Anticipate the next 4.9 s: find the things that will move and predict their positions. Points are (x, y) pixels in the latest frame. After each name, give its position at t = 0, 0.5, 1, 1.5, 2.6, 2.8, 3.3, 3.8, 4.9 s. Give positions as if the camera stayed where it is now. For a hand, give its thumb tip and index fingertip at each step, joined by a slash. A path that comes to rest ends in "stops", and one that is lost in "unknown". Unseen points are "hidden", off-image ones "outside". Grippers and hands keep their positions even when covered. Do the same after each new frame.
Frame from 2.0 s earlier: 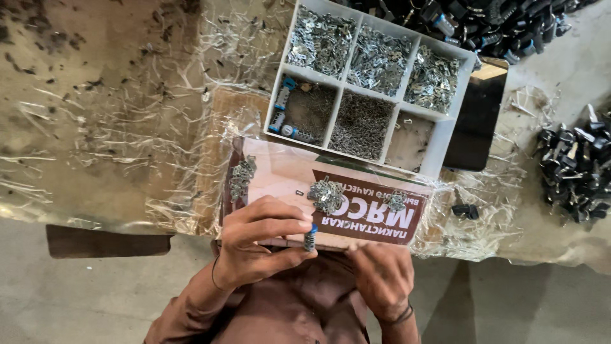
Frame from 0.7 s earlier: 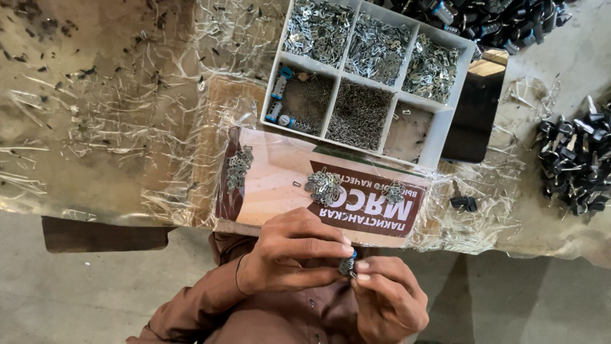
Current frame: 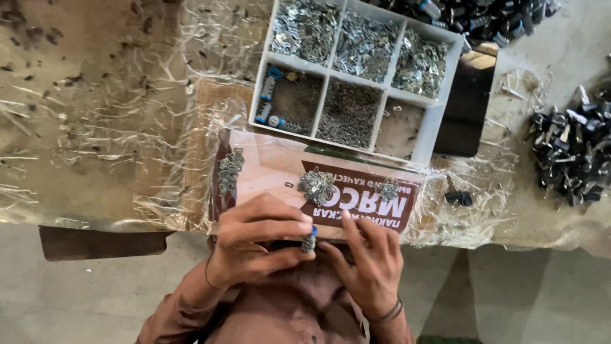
grey lock cylinder with blue cap: (309, 240) (338, 262) (347, 269) (353, 269) (349, 249) (355, 259) (334, 247) (316, 234) (326, 245)
black-headed key: hidden hidden hidden hidden (378, 252) (371, 259) (365, 250) (359, 243) (349, 247)
left hand: (308, 255)/(308, 227) (330, 274)/(337, 247) (337, 281)/(345, 254) (340, 282)/(355, 256) (345, 256)/(353, 238) (343, 263)/(352, 248) (307, 248)/(323, 236) (309, 236)/(316, 226) (304, 242)/(300, 227)
right hand: (330, 245)/(350, 219) (358, 261)/(362, 257) (352, 270)/(366, 272) (357, 271)/(367, 254) (375, 258)/(381, 239) (368, 261)/(374, 240) (383, 256)/(394, 244) (362, 247)/(374, 237) (349, 245)/(349, 235)

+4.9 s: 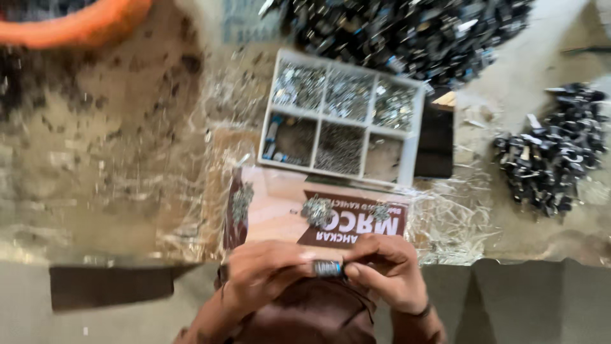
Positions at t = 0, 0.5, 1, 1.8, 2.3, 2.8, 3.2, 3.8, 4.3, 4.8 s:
grey lock cylinder with blue cap: (273, 129) (273, 129) (273, 129) (273, 129) hidden hidden hidden hidden (361, 213) (334, 147)
left hand: (308, 268)/(303, 252) (336, 287)/(335, 249) (324, 240)/(334, 212) (300, 209)/(299, 181) (354, 129)/(379, 115) (327, 152)/(336, 134) (265, 137)/(269, 124) (304, 166)/(304, 161) (354, 223)/(348, 209) (328, 167)/(325, 139)
right hand: (349, 269)/(348, 260) (326, 255)/(333, 220) (391, 257)/(398, 236) (591, 97)/(599, 87) (438, 213)/(448, 195) (432, 207)/(444, 193) (424, 222)/(428, 216) (369, 216)/(375, 205) (366, 209)/(366, 199) (338, 140)/(348, 130)

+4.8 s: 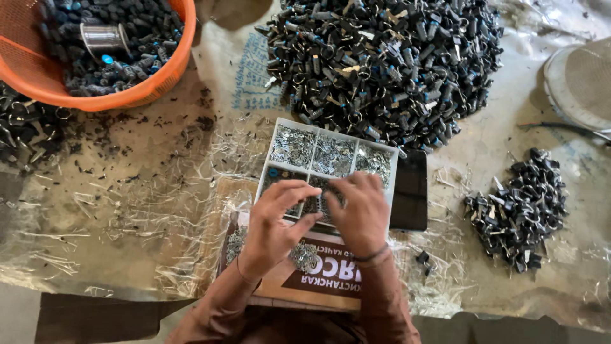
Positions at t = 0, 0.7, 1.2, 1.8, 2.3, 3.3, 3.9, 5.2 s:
right hand: (329, 192)/(338, 184) (333, 200)/(330, 201) (335, 201)/(338, 196) (340, 197)/(338, 197) (336, 202)/(336, 203) (340, 194)/(344, 194) (335, 206)/(334, 204) (337, 195)/(341, 190)

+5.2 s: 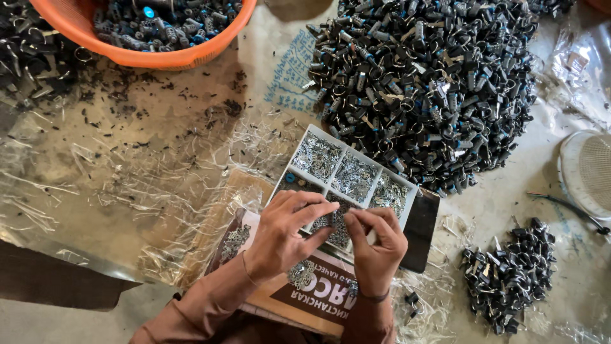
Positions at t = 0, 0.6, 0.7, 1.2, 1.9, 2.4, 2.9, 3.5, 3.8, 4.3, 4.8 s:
right hand: (347, 215)/(352, 211) (342, 224)/(343, 217) (342, 224)/(344, 218) (341, 225)/(344, 220) (349, 224)/(346, 222) (342, 224)/(346, 219) (346, 226)/(344, 222) (339, 228)/(342, 222) (350, 227)/(347, 228) (345, 227)/(344, 229) (337, 227)/(340, 223)

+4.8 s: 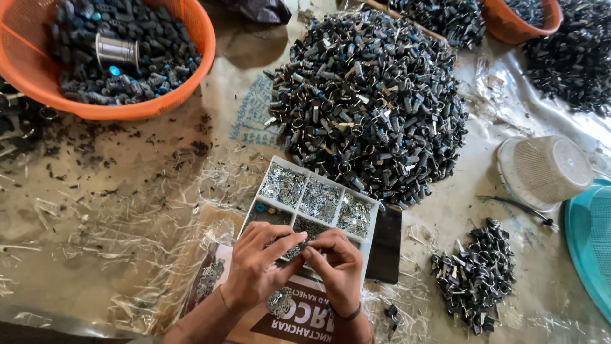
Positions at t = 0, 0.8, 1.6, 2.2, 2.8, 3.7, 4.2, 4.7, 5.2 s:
grey lock cylinder with blue cap: hidden (297, 249) (243, 332) outside outside outside outside (174, 330) (212, 331)
left hand: (307, 257)/(302, 233) (299, 265)/(296, 239) outside/(240, 317) outside/(263, 333) outside outside outside outside/(171, 316) outside/(207, 317)
right hand: (310, 251)/(312, 247) (308, 282)/(320, 270) outside/(309, 334) outside/(300, 342) outside outside outside (201, 324)/(225, 280) outside/(245, 305)

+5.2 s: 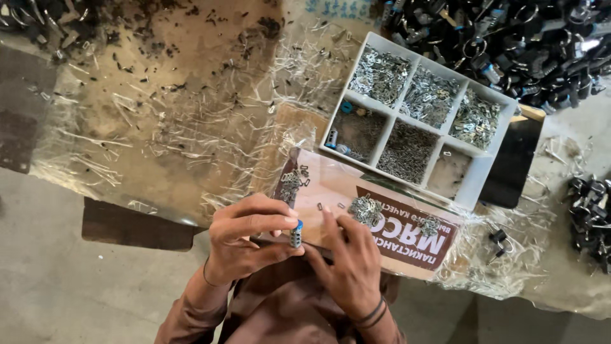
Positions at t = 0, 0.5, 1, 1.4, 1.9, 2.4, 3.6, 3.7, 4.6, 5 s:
grey lock cylinder with blue cap: (296, 234) (340, 274) (369, 276) (368, 275) (373, 284) (342, 250) (379, 284) (380, 284) (374, 288) (342, 253)
left hand: (296, 250)/(290, 221) (335, 287)/(340, 259) (357, 287)/(371, 262) (357, 288)/(369, 260) (360, 293)/(375, 271) (340, 265)/(342, 235) (366, 293)/(383, 269) (367, 292)/(384, 269) (357, 297)/(376, 273) (336, 270)/(344, 239)
right hand: (306, 247)/(325, 211) (354, 279)/(358, 268) (386, 286)/(389, 281) (371, 278)/(374, 272) (372, 287)/(376, 267) (381, 257)/(420, 243) (390, 290)/(403, 295) (385, 291)/(399, 297) (376, 282)/(379, 270) (356, 253)/(379, 229)

